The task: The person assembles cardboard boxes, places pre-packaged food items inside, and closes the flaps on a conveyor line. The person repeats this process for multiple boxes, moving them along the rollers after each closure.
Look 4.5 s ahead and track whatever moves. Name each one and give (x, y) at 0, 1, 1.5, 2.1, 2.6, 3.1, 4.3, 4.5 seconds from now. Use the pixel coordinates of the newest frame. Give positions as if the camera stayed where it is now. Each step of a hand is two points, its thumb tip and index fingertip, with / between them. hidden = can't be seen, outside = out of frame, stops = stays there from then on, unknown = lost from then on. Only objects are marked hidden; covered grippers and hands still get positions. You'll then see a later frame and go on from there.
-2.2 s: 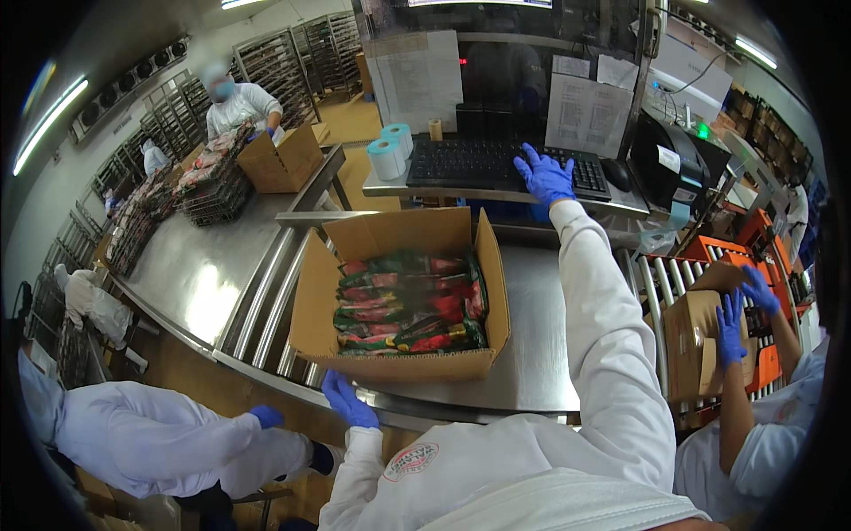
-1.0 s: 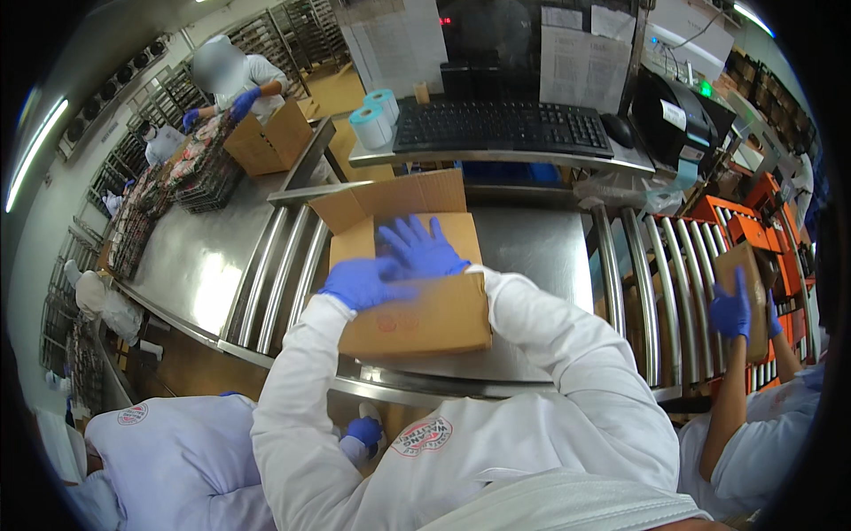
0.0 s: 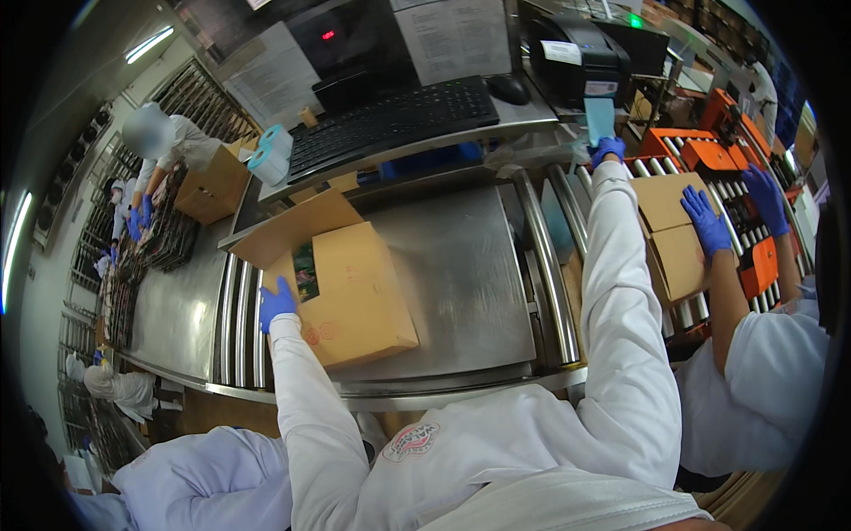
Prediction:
cardboard box of food packets: (332, 285) (493, 246) (497, 262) stops
white printed label: (601, 88) (590, 75) (526, 265) (558, 331) hidden hidden hidden hidden
left hand: (278, 277)/(258, 287) (464, 280)/(430, 257) (505, 310)/(458, 196) (419, 329)/(295, 312) (374, 367)/(349, 334) (374, 368)/(353, 341) (390, 364)/(376, 337) (390, 365)/(375, 338)
right hand: (599, 135)/(608, 131) (605, 69)/(622, 45) (528, 360)/(515, 242) (546, 362)/(540, 340) (581, 305)/(602, 318) (636, 295)/(650, 299) (477, 291)/(472, 263) (505, 290)/(500, 259)

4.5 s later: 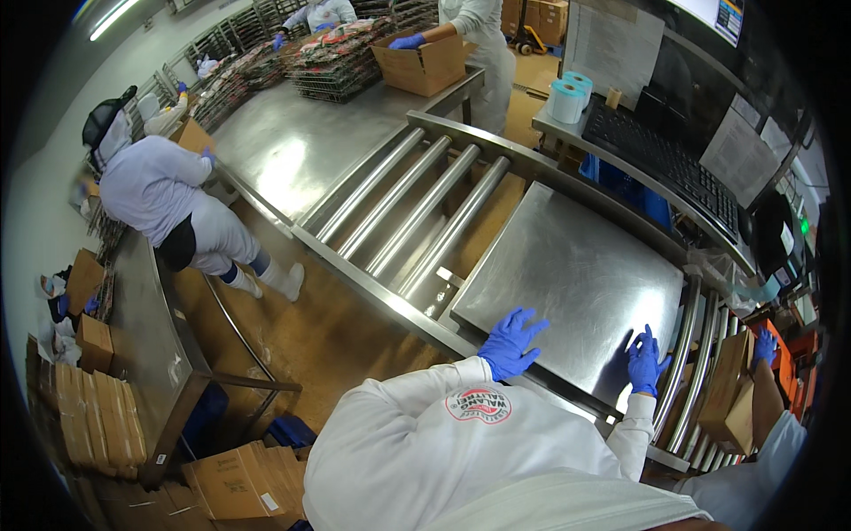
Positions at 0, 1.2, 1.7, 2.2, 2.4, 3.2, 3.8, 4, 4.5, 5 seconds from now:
cardboard box of food packets: (197, 138) (197, 138) (366, 162) (432, 189) (517, 226) (585, 269) stops
left hand: (536, 350)/(545, 319) (314, 191)/(304, 167) (352, 164)/(334, 164) (449, 189)/(431, 188) (547, 227)/(526, 224) (427, 315)/(415, 299) (447, 315)/(435, 295) (451, 313)/(439, 293) (450, 316)/(444, 300) (452, 311)/(448, 297)
right hand: (634, 351)/(649, 327) (621, 382)/(637, 361) (620, 384)/(635, 367) (616, 393)/(624, 376) (640, 387)/(644, 378) (624, 395)/(621, 396) (665, 337)/(671, 331) (717, 258)/(736, 242) (720, 235)/(734, 218) (722, 237)/(735, 219)

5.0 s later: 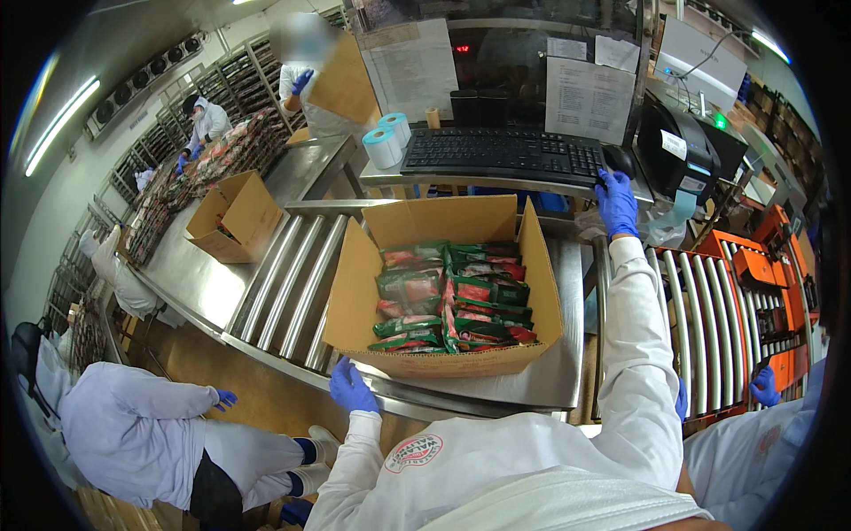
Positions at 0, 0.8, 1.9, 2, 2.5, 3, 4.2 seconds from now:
cardboard box of food packets: (445, 292) (445, 292) (447, 308) (453, 307) (453, 310) (469, 315) (674, 334)
cardboard box of food packets: (234, 219) (234, 219) (234, 219) (234, 219) (234, 219) (234, 219) (304, 266)
left hand: (352, 369)/(346, 359) (312, 336)/(330, 326) (391, 252)/(357, 235) (388, 257)/(369, 237) (390, 284)/(373, 262) (418, 301)/(407, 277) (367, 262)/(356, 275)
right hand: (599, 188)/(605, 163) (577, 239)/(578, 192) (442, 285)/(444, 264) (454, 293)/(454, 279) (665, 206)/(674, 206) (673, 240)/(699, 232) (681, 304)/(684, 282)

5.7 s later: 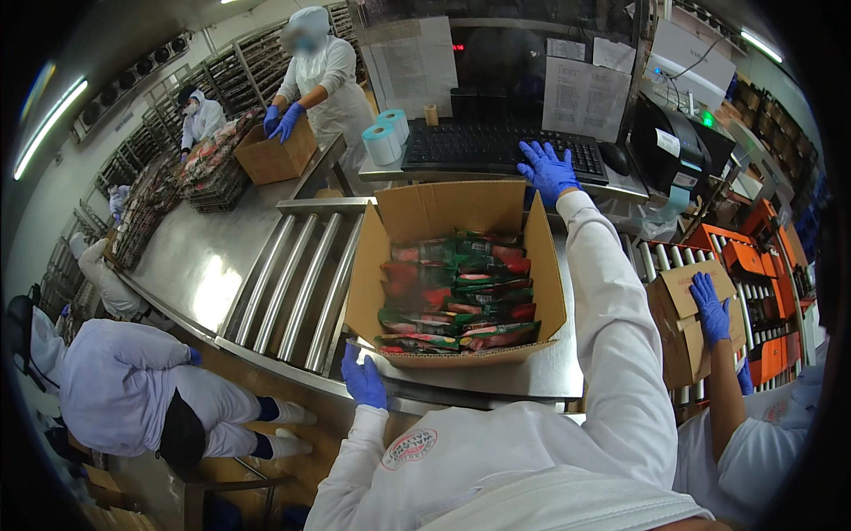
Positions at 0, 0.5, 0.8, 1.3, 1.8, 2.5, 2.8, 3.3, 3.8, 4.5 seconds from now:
cardboard box of food packets: (456, 279) (456, 279) (456, 279) (458, 280) (465, 275) (464, 281) (546, 301) (661, 316) (694, 324) (694, 324)
left hand: (367, 357)/(350, 343) (335, 344)/(326, 328) (414, 349)/(385, 283) (463, 306)/(463, 267) (446, 257)/(446, 225) (424, 252)/(393, 242) (543, 290)/(504, 258) (465, 360)/(479, 342) (457, 372)/(456, 382) (490, 391)/(482, 389)
right hand: (520, 166)/(524, 142) (543, 173)/(551, 137) (546, 305)/(539, 214) (462, 306)/(447, 260) (686, 200)/(680, 196) (676, 246)/(687, 247) (558, 322)/(589, 267) (665, 312)/(675, 273) (470, 305)/(457, 289) (416, 329)/(417, 293)

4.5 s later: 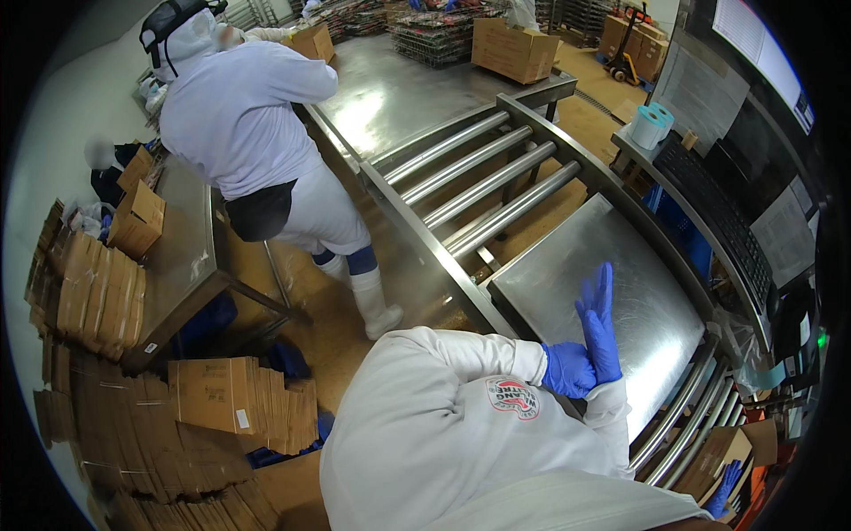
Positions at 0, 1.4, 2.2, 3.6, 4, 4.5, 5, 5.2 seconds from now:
cardboard box of food packets: (310, 44) (310, 44) (310, 44) (310, 44) (310, 44) (310, 44) (622, 279) (622, 280)
left hand: (587, 392)/(582, 385) (401, 178)/(397, 173) (493, 225)/(501, 219) (510, 227)/(513, 217) (597, 239)/(603, 202) (625, 300)/(623, 219) (636, 296)/(646, 245) (639, 266)/(648, 237)
right hand: (595, 298)/(611, 269) (636, 461)/(636, 456) (698, 347)/(726, 344) (730, 270)/(752, 253) (728, 231)/(741, 217) (705, 354)/(731, 293) (664, 268)/(663, 225) (675, 212)/(681, 188)

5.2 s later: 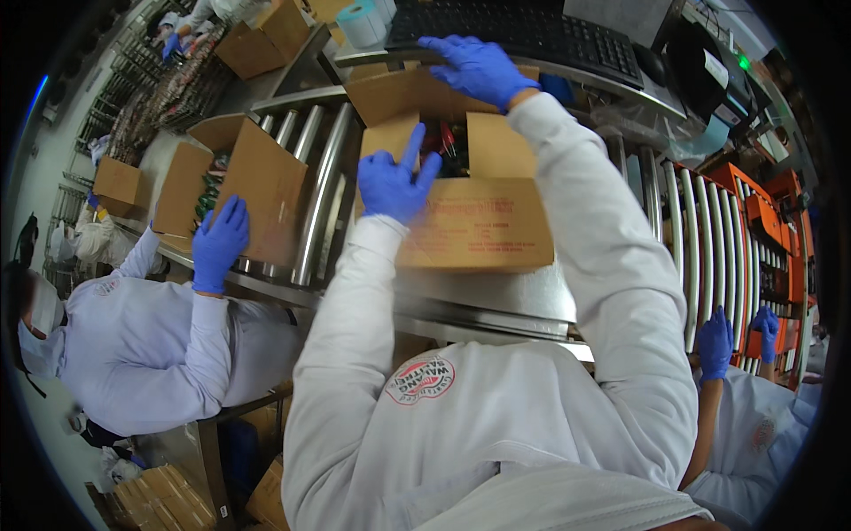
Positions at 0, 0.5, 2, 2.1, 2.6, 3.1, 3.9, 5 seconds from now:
cardboard box of food packets: (455, 173) (458, 191) (675, 245) (687, 247) (710, 256) stops
cardboard box of food packets: (233, 190) (233, 190) (233, 190) (233, 190) (337, 173) (452, 172) stops
left hand: (436, 162)/(421, 128) (359, 161)/(349, 139) (429, 243)/(434, 221) (317, 224)/(301, 198) (386, 223)/(366, 192) (548, 289)/(575, 272) (369, 278)/(352, 261) (328, 227)/(291, 177)
right hand: (433, 77)/(421, 50) (438, 179)/(445, 157) (680, 210)/(686, 187) (697, 214)/(701, 192) (673, 188)/(684, 181) (600, 85)/(602, 77) (620, 86)/(619, 51) (594, 175)/(611, 98)

